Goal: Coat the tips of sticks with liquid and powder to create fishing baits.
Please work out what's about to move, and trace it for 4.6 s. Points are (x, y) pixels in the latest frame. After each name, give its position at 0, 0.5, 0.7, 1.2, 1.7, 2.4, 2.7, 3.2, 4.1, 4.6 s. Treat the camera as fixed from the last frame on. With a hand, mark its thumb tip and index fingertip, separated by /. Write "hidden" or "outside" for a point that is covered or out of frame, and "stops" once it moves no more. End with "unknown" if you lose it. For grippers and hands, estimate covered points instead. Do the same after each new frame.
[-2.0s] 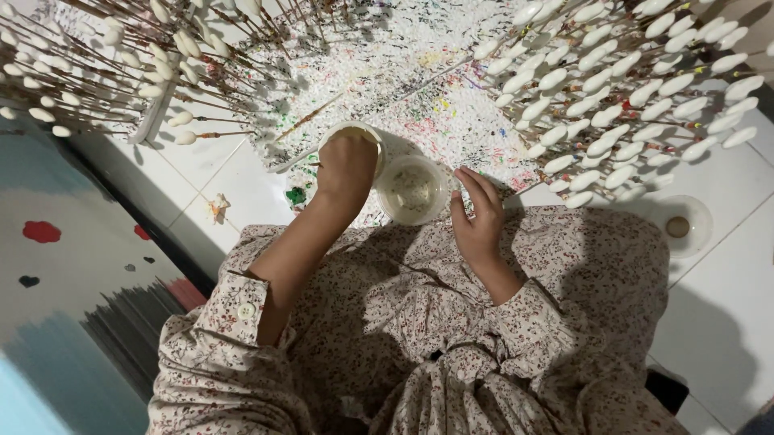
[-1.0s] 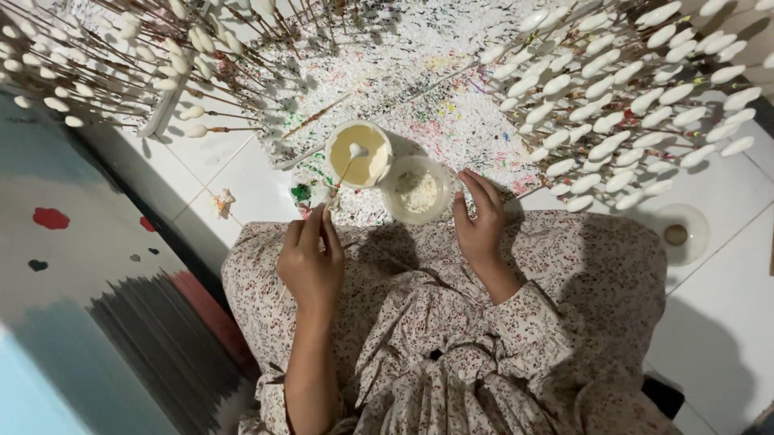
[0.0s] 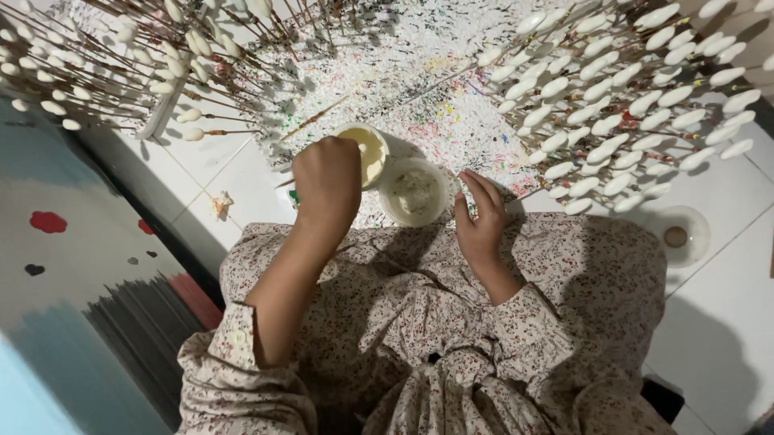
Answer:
thin stick with white coated tip: (360, 149) hidden hidden hidden (355, 153) (326, 178) (328, 180) (315, 181) (318, 178) (340, 176)
left hand: (329, 163)/(340, 167) (341, 154)/(348, 161) (350, 150)/(356, 157) (349, 153)/(354, 158) (326, 173)/(334, 180) (307, 219)/(307, 210) (311, 216)/(313, 212) (301, 221)/(302, 213) (301, 223)/(302, 213) (322, 217)/(322, 212)

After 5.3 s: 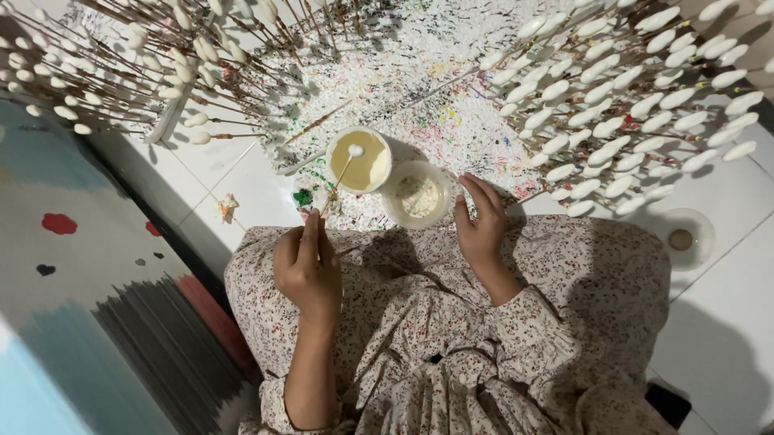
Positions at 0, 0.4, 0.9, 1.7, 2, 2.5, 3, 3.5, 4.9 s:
thin stick with white coated tip: (339, 180) (341, 181) (388, 238) (388, 168) (390, 186) (392, 180) (396, 194) (401, 209) (400, 114)
left hand: (313, 222)/(314, 214) (314, 217)/(315, 211) (340, 246)/(343, 254) (421, 180)/(426, 182) (414, 186)/(423, 192) (405, 187)/(419, 193) (398, 190)/(403, 195) (377, 239)/(380, 232) (401, 166)/(397, 157)

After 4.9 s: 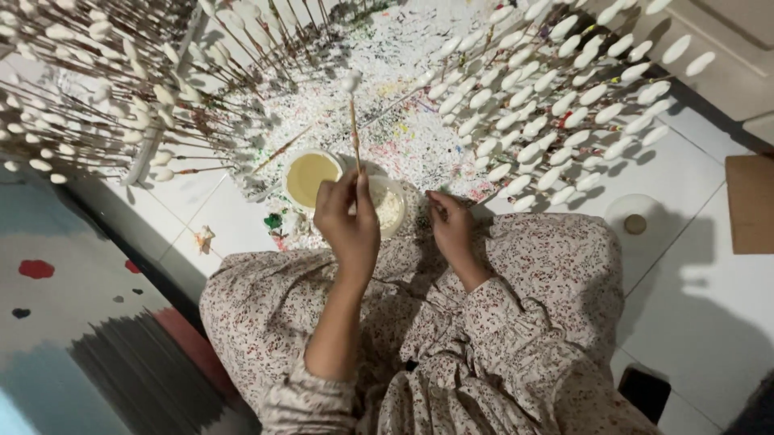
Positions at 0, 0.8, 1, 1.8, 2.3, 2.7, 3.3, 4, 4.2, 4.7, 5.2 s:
thin stick with white coated tip: (354, 127) (394, 70) (395, 69) (406, 87) (408, 85) (409, 82) (408, 85) (408, 84) (409, 83) (408, 88) (408, 94)
left hand: (360, 175)/(356, 166) (397, 90)/(397, 83) (398, 89)/(399, 83) (405, 97)/(408, 97) (406, 96)/(408, 96) (407, 95)/(411, 93) (408, 97)/(409, 95) (409, 100)/(409, 96) stops

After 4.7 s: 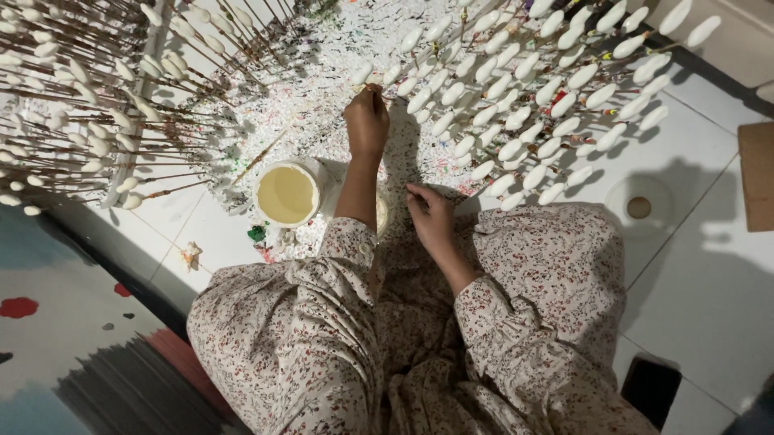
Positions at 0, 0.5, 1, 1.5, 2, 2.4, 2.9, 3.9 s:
thin stick with white coated tip: (365, 85) (367, 92) (350, 106) stops
thin stick with white coated tip: hidden hidden hidden hidden (245, 66) (235, 67) (229, 67) (256, 195)
left hand: (378, 95)/(382, 94) (380, 97)/(379, 91) (343, 113)/(346, 105) (233, 95)/(233, 107) (253, 74)/(244, 65) (239, 67)/(238, 63) (233, 61)/(233, 62) (235, 230)/(248, 209)

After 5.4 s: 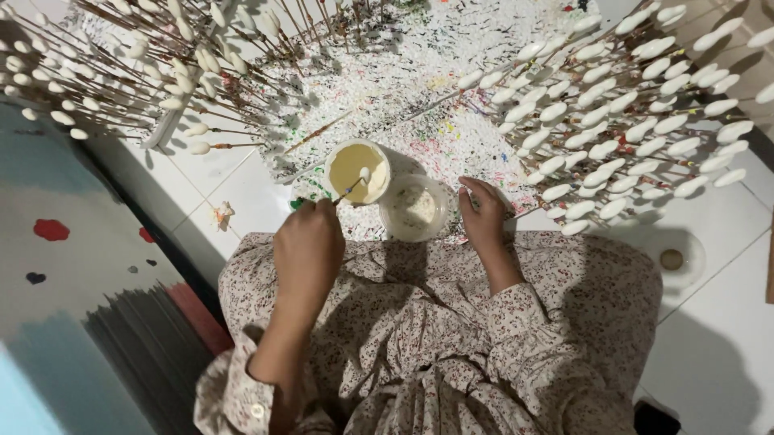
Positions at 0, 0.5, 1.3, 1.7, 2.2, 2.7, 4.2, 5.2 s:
thin stick with white coated tip: (348, 191) (352, 195) (348, 195) (339, 194) (330, 203) (346, 194) (382, 228) hidden
left hand: (322, 218)/(327, 219) (334, 227)/(334, 222) (333, 226)/(332, 225) (329, 227)/(326, 229) (317, 240)/(316, 237) (330, 230)/(330, 226) (342, 234)/(349, 245) (413, 197)/(421, 204)

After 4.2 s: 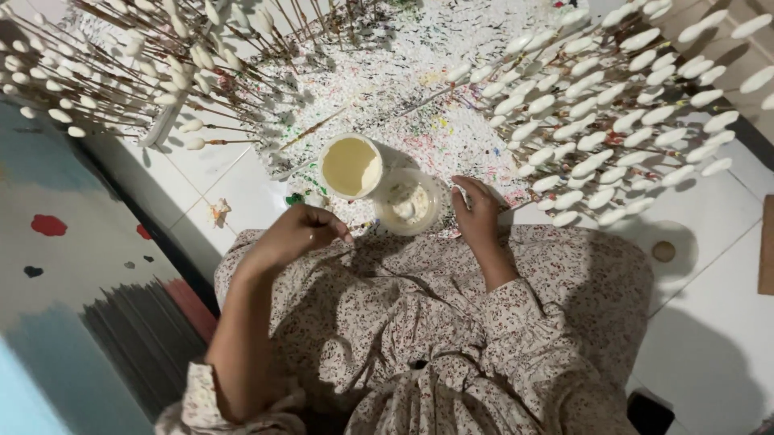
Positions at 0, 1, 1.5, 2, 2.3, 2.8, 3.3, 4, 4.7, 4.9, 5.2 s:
thin stick with white coated tip: (377, 224) hidden hidden hidden (398, 204) (398, 201) (397, 203) (397, 201) (410, 207) (412, 201) (436, 191)
left hand: (338, 230)/(345, 240) (409, 193)/(417, 200) (406, 189)/(414, 200) (403, 192)/(411, 200) (376, 224)/(371, 229) (377, 230)/(375, 222) (376, 230)/(375, 225) (376, 230)/(375, 225) (396, 240)/(396, 235) (396, 238)/(395, 235) (353, 219)/(355, 214)
right hand: (456, 189)/(452, 179) (458, 189)/(457, 178) (458, 192)/(454, 181) (463, 187)/(457, 177) (461, 188)/(458, 179) (466, 193)/(461, 181) (466, 195)/(460, 185) (466, 193)/(459, 183) (403, 216)/(405, 209) (403, 214)/(405, 211) (438, 192)/(438, 188)

